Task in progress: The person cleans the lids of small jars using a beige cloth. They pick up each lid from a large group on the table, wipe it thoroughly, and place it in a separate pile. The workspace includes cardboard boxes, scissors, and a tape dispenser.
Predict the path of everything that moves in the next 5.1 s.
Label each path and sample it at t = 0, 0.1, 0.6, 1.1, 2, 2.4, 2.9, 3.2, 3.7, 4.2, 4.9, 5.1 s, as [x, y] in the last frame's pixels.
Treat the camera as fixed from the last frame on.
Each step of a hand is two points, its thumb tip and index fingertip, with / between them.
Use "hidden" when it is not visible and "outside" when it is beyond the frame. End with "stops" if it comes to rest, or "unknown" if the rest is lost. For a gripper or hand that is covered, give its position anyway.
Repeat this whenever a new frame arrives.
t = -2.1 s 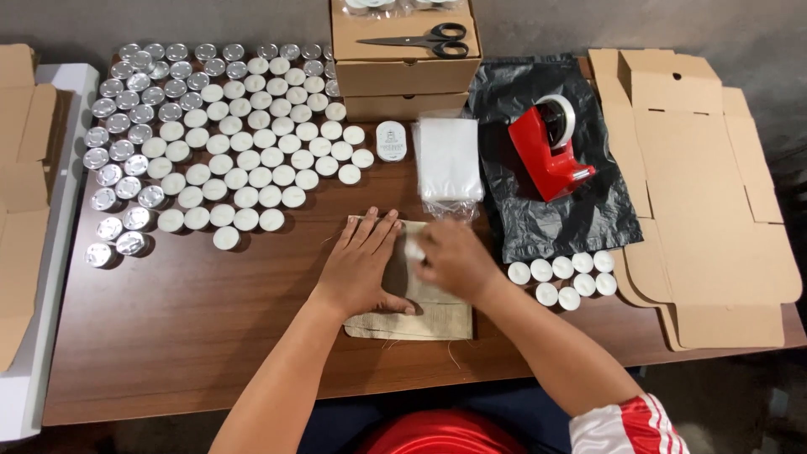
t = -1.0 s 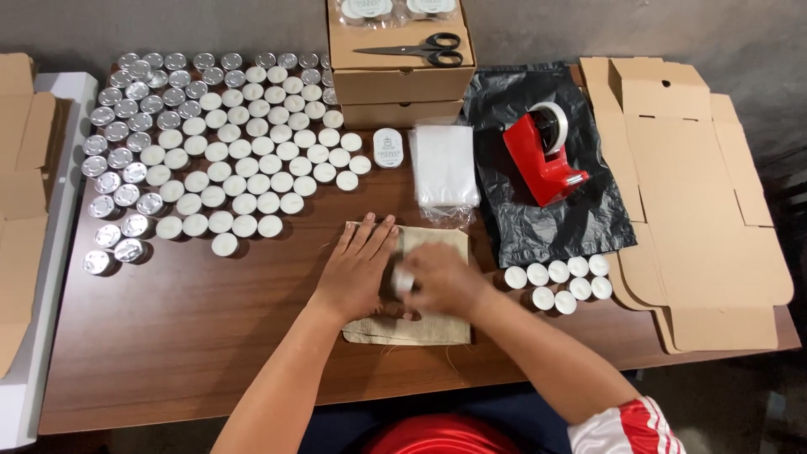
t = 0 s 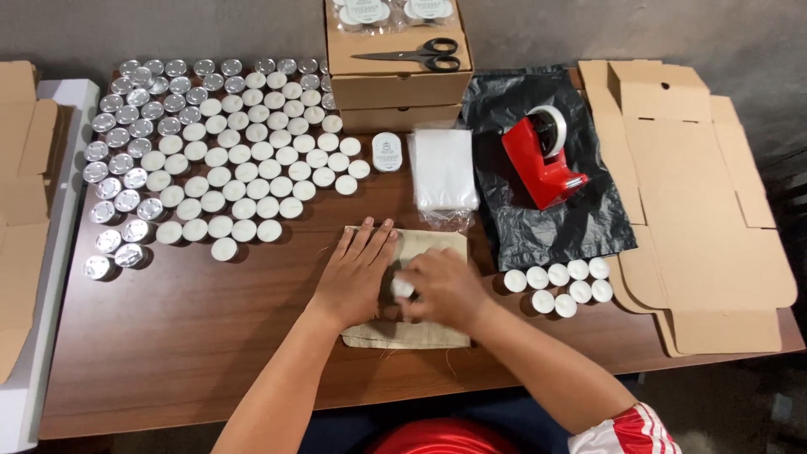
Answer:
white tealight in metal cup: [403, 286] [431, 245] [406, 286] [429, 246] [400, 260] [398, 272] [399, 267] [400, 260] [399, 265] stops
left hand: [399, 312]/[391, 237] [412, 323]/[394, 234] [402, 318]/[391, 237] [412, 324]/[394, 235] [402, 300]/[400, 239] [386, 294]/[396, 238] [393, 304]/[393, 232] stops
right hand: [393, 299]/[397, 277] [415, 264]/[423, 241] [401, 296]/[400, 275] [421, 257]/[426, 237] [405, 270]/[399, 246] [396, 282]/[401, 262] [400, 279]/[399, 256] [397, 266]/[398, 253] [398, 271]/[396, 247] [396, 283]/[393, 257] [398, 269]/[395, 257] [397, 280]/[400, 259]

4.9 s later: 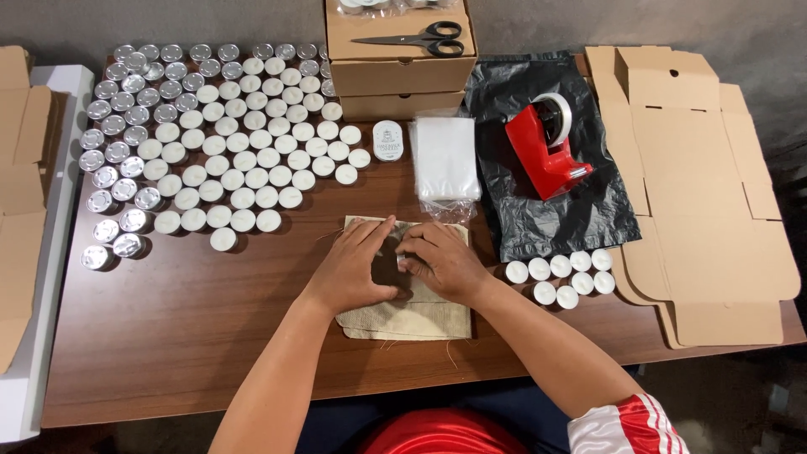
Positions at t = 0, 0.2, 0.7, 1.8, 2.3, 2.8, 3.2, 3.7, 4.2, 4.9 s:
white tealight in metal cup: [402, 262] [401, 260] [401, 257] [411, 262] [406, 264] [407, 283] [486, 281] [487, 272] hidden hidden
white tealight in metal cup: [269, 221] [269, 221] [269, 221] [269, 221] [269, 221] [269, 221] [269, 221] [269, 221] [270, 218] [365, 251]
left hand: [394, 298]/[393, 222] [392, 298]/[394, 223] [395, 297]/[394, 223] [399, 310]/[383, 220] [401, 311]/[383, 221] [399, 305]/[382, 221] [399, 308]/[382, 221] [400, 307]/[380, 222] [291, 232]/[275, 221] [379, 255]/[379, 243]
right hand: [400, 260]/[397, 248] [399, 271]/[402, 250] [396, 271]/[397, 248] [407, 257]/[403, 250] [401, 270]/[398, 259] [398, 296]/[409, 274] [474, 296]/[481, 266] [474, 286]/[477, 259] [427, 292]/[425, 279] [431, 288]/[427, 275]

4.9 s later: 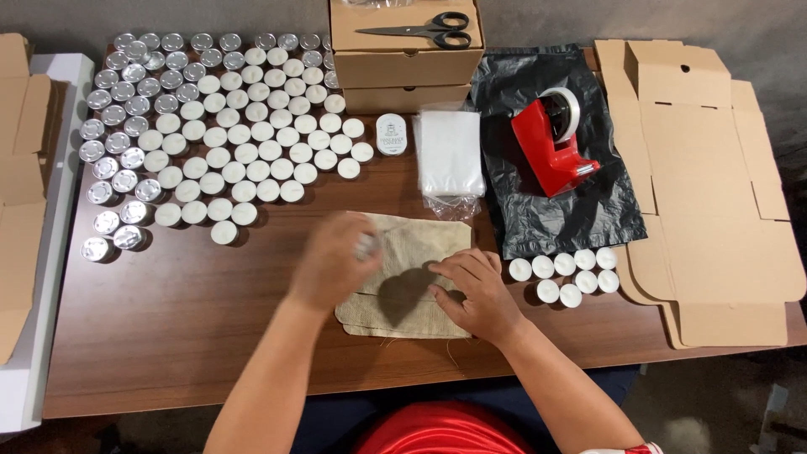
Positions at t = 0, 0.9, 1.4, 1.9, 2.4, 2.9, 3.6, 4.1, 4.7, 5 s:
white tealight in metal cup: [366, 246] [399, 264] [404, 248] [406, 242] [398, 267] [413, 231] [411, 241] [410, 253] [405, 263] [400, 266]
left hand: [381, 250]/[380, 238] [390, 302]/[386, 220] [397, 309]/[387, 218] [399, 306]/[386, 218] [374, 284]/[384, 218] [395, 306]/[385, 218] [399, 309]/[387, 217] [395, 306]/[385, 218] [385, 299]/[385, 217] [373, 283]/[381, 219]
right hand: [432, 284]/[428, 270] [394, 276]/[398, 252] [403, 256]/[407, 236] [408, 251]/[411, 230] [390, 281]/[393, 256] [410, 239]/[414, 219] [404, 247]/[410, 224] [407, 267]/[409, 238] [401, 275]/[398, 246] [397, 284]/[393, 256]

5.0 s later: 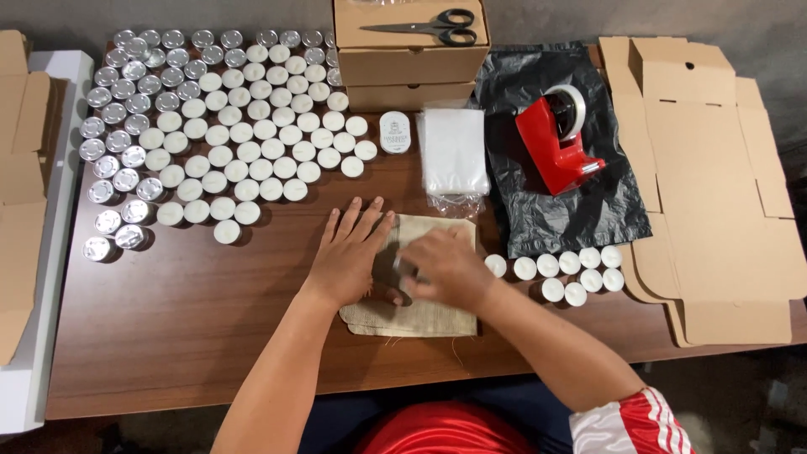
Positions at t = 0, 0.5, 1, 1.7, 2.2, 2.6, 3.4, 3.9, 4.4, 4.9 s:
white tealight in metal cup: [406, 265] [419, 237] [400, 271] [405, 259] [402, 261] [405, 266] [410, 262] [404, 269] [416, 289] [409, 263]
left hand: [378, 282]/[386, 218] [406, 307]/[390, 216] [371, 280]/[387, 218] [376, 288]/[388, 215] [376, 289]/[387, 216] [374, 281]/[389, 217] [386, 295]/[390, 215] [370, 277]/[388, 216] [380, 288]/[390, 216] [377, 285]/[389, 215]
right hand: [402, 283]/[398, 255] [411, 245]/[413, 221] [399, 285]/[396, 260] [406, 276]/[401, 247] [397, 273]/[396, 248] [397, 278]/[396, 259] [404, 271]/[395, 255] [397, 279]/[388, 263] [418, 302]/[410, 290] [402, 274]/[396, 262]

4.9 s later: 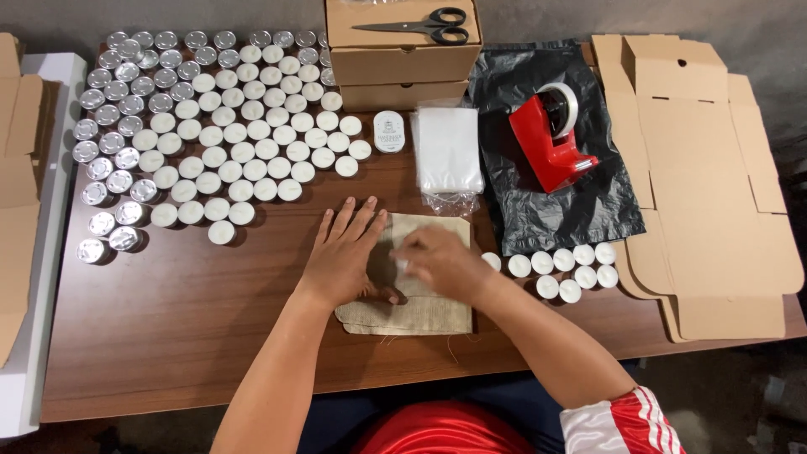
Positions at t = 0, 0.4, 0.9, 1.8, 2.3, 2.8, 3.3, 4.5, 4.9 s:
white tealight in metal cup: [403, 262] [414, 238] [401, 262] [402, 254] [403, 241] [368, 254] [382, 234] [394, 242] [391, 263]
folded beige cloth: [406, 274] [406, 274] [405, 273] [358, 258] [352, 256] stops
left hand: [372, 285]/[383, 215] [399, 302]/[377, 212] [394, 308]/[375, 211] [306, 215]/[310, 191] [378, 272]/[358, 221] [374, 278]/[352, 210] [377, 283]/[354, 209] stops
right hand: [396, 274]/[391, 262] [398, 252]/[402, 229] [391, 279]/[392, 256] [393, 265]/[394, 246] [394, 249]/[390, 225] [369, 265]/[364, 250] [374, 252]/[369, 233] [394, 249]/[381, 239] [397, 272]/[383, 263]

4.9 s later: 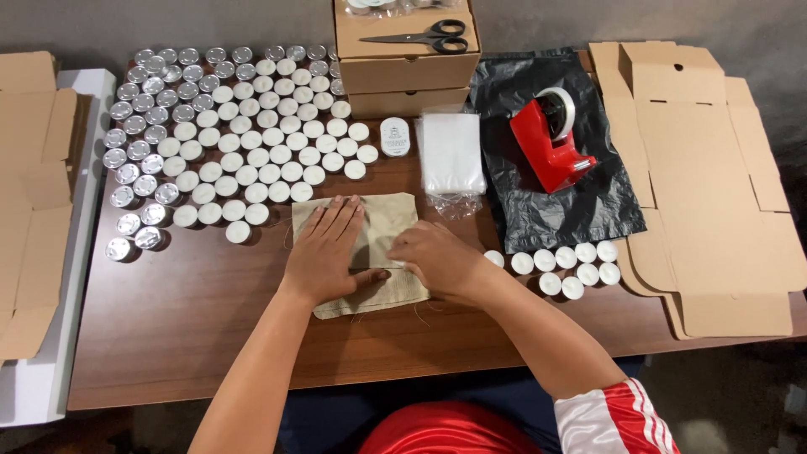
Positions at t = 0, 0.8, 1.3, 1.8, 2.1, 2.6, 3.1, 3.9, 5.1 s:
white tealight in metal cup: [397, 260] [392, 251] [392, 224] [388, 230] [394, 252] [393, 230] [387, 229] [386, 246] [388, 236]
right hand: [404, 268]/[390, 260] [391, 260]/[389, 236] [389, 236]/[393, 212] [376, 241]/[384, 216] [385, 266]/[392, 242] [384, 244]/[391, 219] [376, 237]/[381, 218] [381, 256]/[386, 234] [382, 245]/[387, 224]

